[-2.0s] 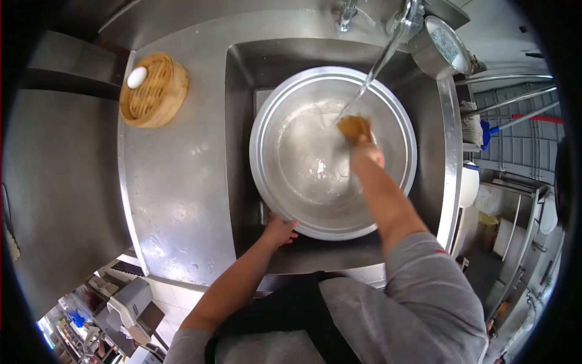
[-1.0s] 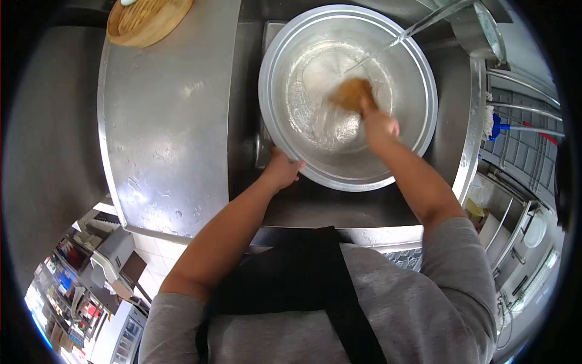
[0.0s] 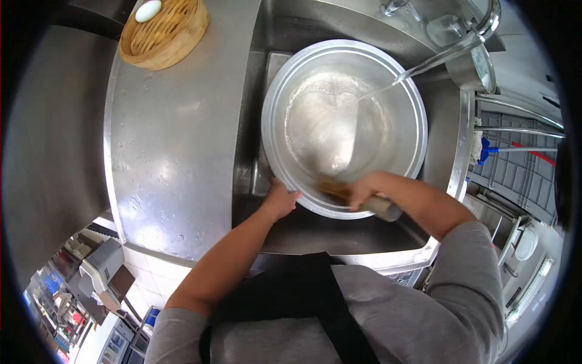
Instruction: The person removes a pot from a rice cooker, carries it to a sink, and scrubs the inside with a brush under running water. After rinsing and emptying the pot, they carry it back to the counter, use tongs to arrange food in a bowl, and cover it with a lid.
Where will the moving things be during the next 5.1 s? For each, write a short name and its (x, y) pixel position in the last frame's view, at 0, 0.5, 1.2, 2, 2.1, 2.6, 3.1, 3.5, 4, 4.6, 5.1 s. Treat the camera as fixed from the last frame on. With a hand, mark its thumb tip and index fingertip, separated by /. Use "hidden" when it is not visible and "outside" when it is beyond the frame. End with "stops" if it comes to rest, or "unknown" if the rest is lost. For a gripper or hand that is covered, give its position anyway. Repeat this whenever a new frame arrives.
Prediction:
bamboo scrub brush: (351, 195) (323, 183) (372, 185) (352, 91) (361, 104) (304, 132) (305, 127) (335, 162) (310, 112) (305, 119) (401, 140)
right hand: (353, 205)/(348, 195) (325, 200)/(314, 184) (382, 190)/(375, 183) (361, 112)/(362, 100) (362, 119)/(366, 110) (322, 140)/(313, 123) (321, 149)/(315, 129) (346, 179)/(342, 155) (319, 137)/(314, 120) (289, 108)/(287, 114) (412, 149)/(413, 140)

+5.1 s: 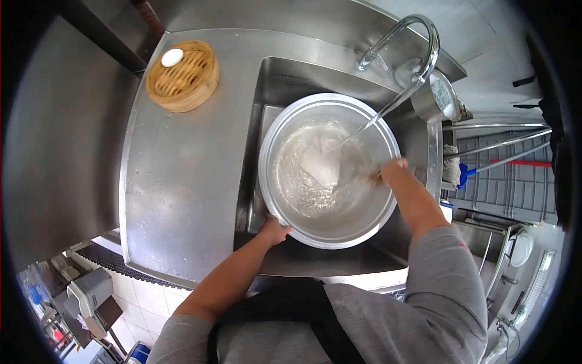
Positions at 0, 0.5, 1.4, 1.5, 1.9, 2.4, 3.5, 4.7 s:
large aluminum rice cooker pot: (329, 170) (338, 172) (340, 181) (336, 177) (327, 172) (326, 166) (330, 175) (302, 216)
bamboo scrub brush: (378, 177) (373, 212) hidden hidden hidden hidden hidden hidden
left hand: (291, 224)/(270, 214) (300, 185)/(280, 160) (301, 157)/(296, 138) (281, 172)/(267, 150) (272, 189)/(254, 170) (270, 187)/(252, 173) (284, 206)/(271, 204) unknown
right hand: (388, 183)/(390, 176) (390, 219)/(382, 210) unknown

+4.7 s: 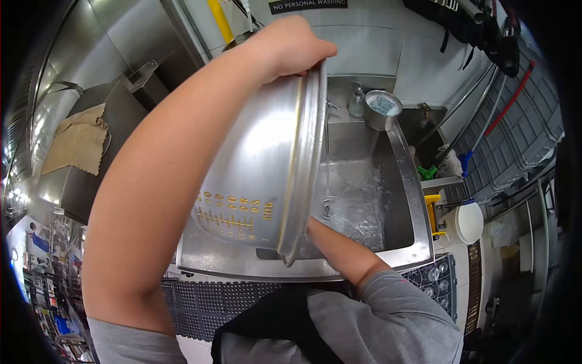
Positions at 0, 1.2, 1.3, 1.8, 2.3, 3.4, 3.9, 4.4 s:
large aluminum rice cooker pot: (259, 162) (221, 217) (222, 218) (222, 215) (231, 220) (111, 341) outside outside
left hand: (336, 53)/(313, 58) (166, 267)/(160, 263) (166, 268)/(160, 265) (170, 265)/(160, 263) (169, 261)/(160, 259) outside outside outside
right hand: (279, 197)/(276, 206) (314, 124)/(307, 128) (321, 119)/(315, 122) (336, 103)/(340, 105) (336, 190)/(334, 187) (143, 319)/(137, 296) (101, 331)/(96, 323) (87, 338)/(83, 330)

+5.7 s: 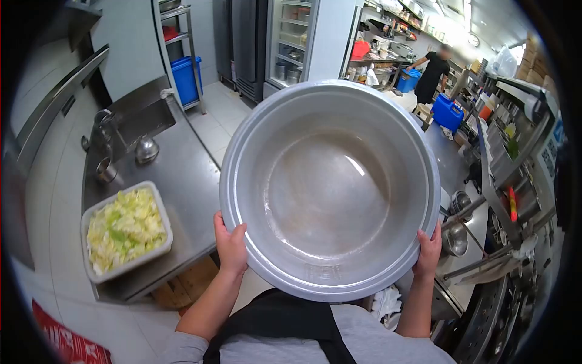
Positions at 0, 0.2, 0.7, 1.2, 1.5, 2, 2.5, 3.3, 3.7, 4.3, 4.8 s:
large aluminum rice cooker pot: (330, 190) (318, 132) (305, 64) (336, 55) (354, 58) (364, 53) (376, 56) (389, 60) (395, 61) (402, 62) (407, 62)
left hand: (244, 222)/(234, 208) (246, 167)/(237, 157) (265, 81)/(257, 75) (305, 56)/(302, 52) (328, 54)/(326, 50) (344, 49)/(342, 46) (362, 47)/(362, 44) (379, 51)/(379, 50) (388, 51)/(389, 50) (395, 54)/(395, 52) (404, 54)/(403, 53)
right hand: (421, 229)/(428, 208) (403, 168)/(410, 153) (363, 88)/(369, 82) (374, 78)/(380, 78) (384, 81)/(389, 82) (388, 74)/(389, 74) (389, 78)/(389, 79) (399, 76)/(399, 78) (402, 77)/(402, 78) (410, 75)/(409, 76) (413, 74)/(412, 75)

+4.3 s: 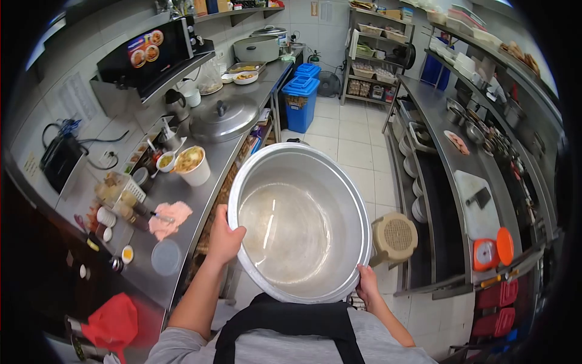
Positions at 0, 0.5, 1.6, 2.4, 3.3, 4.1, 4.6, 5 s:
large aluminum rice cooker pot: (299, 222) (316, 137) (297, 77) (268, 77) (266, 79) (255, 84) stops
domed metal lid with black handle: (224, 118) (224, 118) (224, 118) (224, 118) (215, 124) (218, 133) (215, 137) (215, 137)
left hand: (241, 223)/(235, 208) (290, 117)/(285, 109) (272, 92)/(265, 90) (257, 81)/(251, 86) (228, 108)/(217, 109) (241, 126)/(234, 122) (210, 184)/(206, 181) (204, 172)/(174, 179)
right hand: (359, 262)/(355, 260) (359, 187)/(356, 191) (337, 80)/(336, 79) (295, 66)/(292, 67) (292, 65)/(290, 67) (289, 66)/(284, 72) (277, 142)/(278, 144) (172, 126)/(169, 128)

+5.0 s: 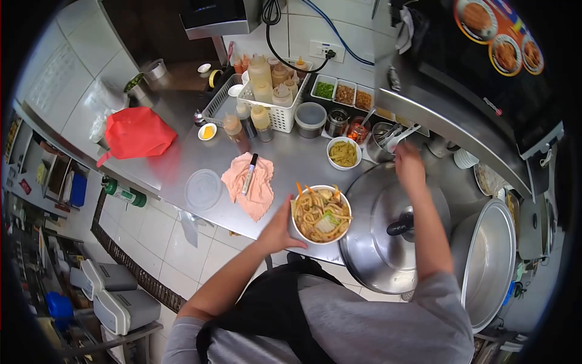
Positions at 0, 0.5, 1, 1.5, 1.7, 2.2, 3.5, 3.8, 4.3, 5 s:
white paper bowl of noodles: (321, 215) (314, 205) (295, 198) stops
small metal tongs: (406, 134) (401, 135) (315, 239) (306, 204) (341, 217) (338, 222) (315, 182) (297, 178) (306, 193) (297, 190)
left hand: (305, 242)/(290, 192) (301, 224)/(306, 181) (284, 221)/(286, 184) (281, 219)/(281, 180) (279, 220)/(279, 179) (280, 221)/(281, 180) (279, 219)/(278, 178) stops
right hand: (397, 154)/(392, 148) (406, 139)/(409, 136) (324, 240)/(309, 243) (308, 212)/(314, 214) (338, 221)/(336, 228) (341, 232)/(349, 223) (317, 186)/(324, 188) (299, 182)/(310, 182) (305, 194)/(316, 194) (296, 195)/(307, 194)

